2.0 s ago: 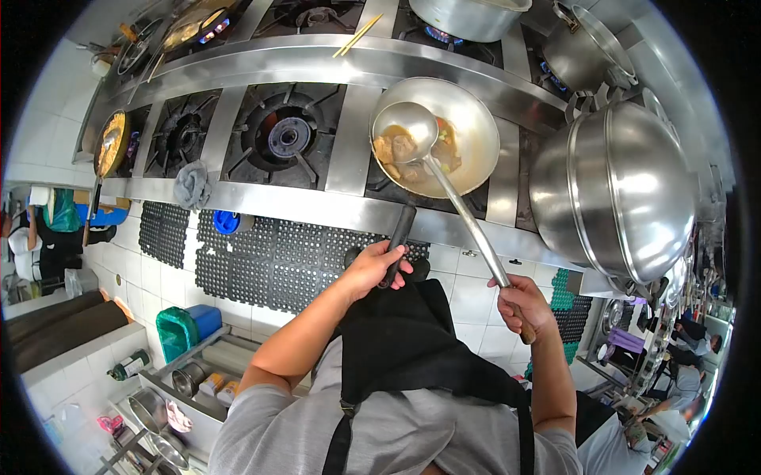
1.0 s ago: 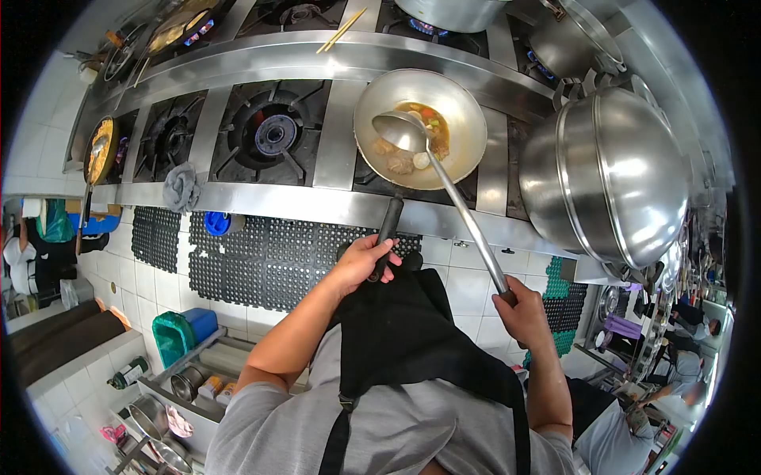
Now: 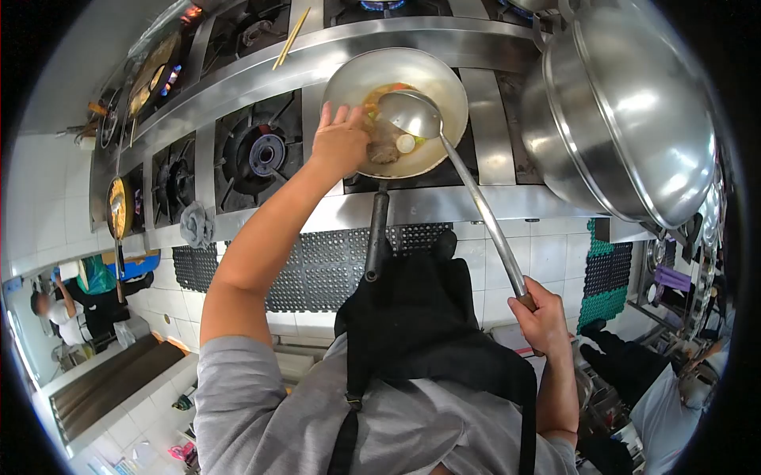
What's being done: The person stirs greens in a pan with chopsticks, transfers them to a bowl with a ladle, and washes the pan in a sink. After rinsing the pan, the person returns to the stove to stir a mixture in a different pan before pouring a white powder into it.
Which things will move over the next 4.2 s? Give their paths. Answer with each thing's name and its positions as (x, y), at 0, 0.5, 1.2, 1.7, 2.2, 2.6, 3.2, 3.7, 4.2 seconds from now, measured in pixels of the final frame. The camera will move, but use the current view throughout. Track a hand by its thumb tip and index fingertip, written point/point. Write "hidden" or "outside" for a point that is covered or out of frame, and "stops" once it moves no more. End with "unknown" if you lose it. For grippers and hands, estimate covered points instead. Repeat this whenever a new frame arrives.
long steel ladle with wooden grip: (466, 178) (473, 176) (454, 186) (435, 174) (458, 145) (495, 183) (404, 182) (414, 191) (485, 176)
small steel bowl of white starch: hidden hidden hidden hidden hidden (418, 470) (418, 470) (400, 465) (289, 367)
left hand: (358, 143)/(365, 137) (357, 141)/(361, 134) (364, 210)/(367, 215) (389, 226)/(401, 238) (337, 287)/(354, 280) (323, 368)/(330, 356) (380, 448)/(389, 430) (413, 462)/(410, 456) (307, 392)/(290, 379)
right hand: (514, 301)/(518, 291) (518, 295)/(522, 290) (512, 306)/(518, 301) (523, 276)/(524, 253) (530, 236)/(525, 202) (510, 240)/(514, 239) (403, 206)/(410, 215) (413, 206)/(440, 214) (494, 246)/(505, 247)

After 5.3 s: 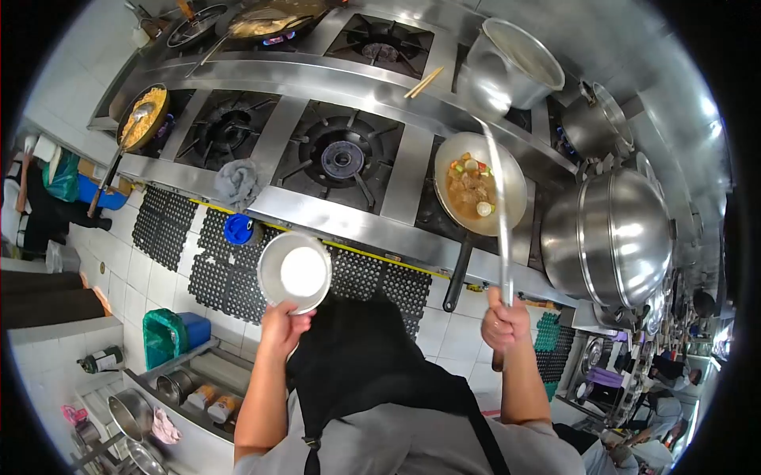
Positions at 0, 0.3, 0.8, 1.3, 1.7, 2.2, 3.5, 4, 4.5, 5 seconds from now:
long steel ladle with wooden grip: (501, 190) (221, 187) (70, 216) (78, 118) (101, 86) (126, 54) (127, 47) (111, 107) (113, 62) (105, 117)
small steel bowl of white starch: (294, 273) (208, 306) (113, 313) (73, 258) (66, 201) (79, 127) (98, 95) (91, 103) (81, 123) (82, 117)
left hand: (293, 301)/(298, 292) (214, 329)/(221, 322) (118, 329)/(119, 322) (74, 268)/(77, 267) (63, 213)/(67, 209) (75, 139)/(79, 137) (94, 105)/(100, 102) (88, 113)/(93, 111) (78, 132)/(83, 131) (80, 126)/(83, 125)
right hand: (501, 303)/(502, 306) (293, 309)/(302, 301) (86, 241)/(92, 244) (84, 128)/(85, 129) (102, 101)/(104, 100) (127, 67)/(131, 62) (121, 65)/(126, 58) (98, 135)/(104, 131) (109, 79)/(113, 74) (91, 153)/(94, 148)

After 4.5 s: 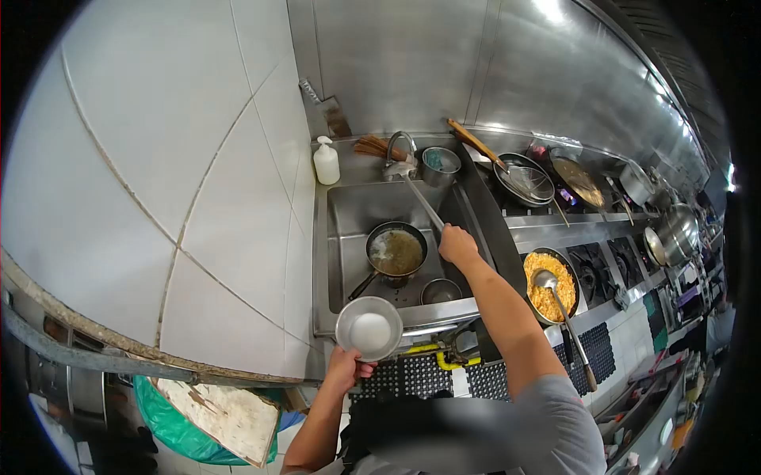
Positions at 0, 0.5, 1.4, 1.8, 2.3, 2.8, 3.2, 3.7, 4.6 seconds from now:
long steel ladle with wooden grip: (423, 203) (464, 304) (548, 369) (511, 357) (509, 353) (564, 374) (618, 411) (639, 419) (679, 349)
small steel bowl of white starch: (369, 329) (394, 317) (509, 330) (467, 322) (466, 316) (539, 325) (618, 362) (642, 379) (671, 323)
left hand: (360, 350)/(366, 344) (381, 336)/(389, 332) (502, 351)/(499, 341) (459, 341)/(450, 322) (454, 332)/(451, 319) (523, 334)/(525, 326) (607, 365)/(607, 366) (635, 378)/(633, 381) (668, 323)/(666, 323)
right hand: (445, 237)/(448, 229) (476, 364)/(476, 355) (561, 430)/(565, 429) (537, 416)/(540, 409) (531, 421)/(532, 415) (567, 455)/(570, 450) outside (622, 467)/(624, 463) (674, 385)/(674, 384)

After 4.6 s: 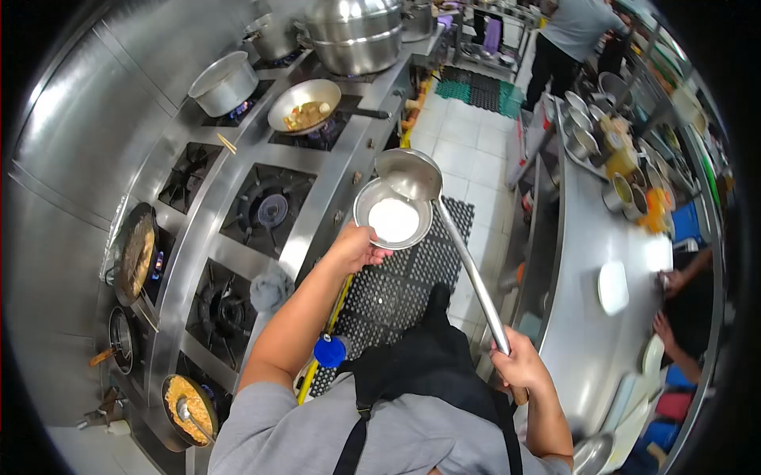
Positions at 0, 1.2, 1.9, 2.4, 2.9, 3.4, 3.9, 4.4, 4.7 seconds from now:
long steel ladle with wooden grip: (461, 247) (349, 86) (347, 85) (351, 82) (349, 84) (346, 86) (346, 80) (344, 95) (350, 123)
small steel bowl of white starch: (392, 214) (272, 91) (281, 81) (274, 85) (274, 82) (273, 78) (271, 81) (276, 107) (270, 127)
left hand: (375, 234)/(381, 225) (265, 100)/(251, 100) (280, 87)/(260, 92) (273, 93)/(253, 97) (272, 90)/(251, 94) (272, 85)/(250, 89) (272, 88)/(252, 91) (286, 117)/(290, 114) (281, 137)/(288, 135)
right hand: (498, 350)/(498, 345) (389, 81)/(390, 80) (384, 72)/(384, 72) (390, 68)/(390, 68) (384, 74)/(385, 72) (383, 76)/(382, 77) (386, 66)/(386, 68) (380, 84)/(379, 87) (396, 144)/(400, 151)

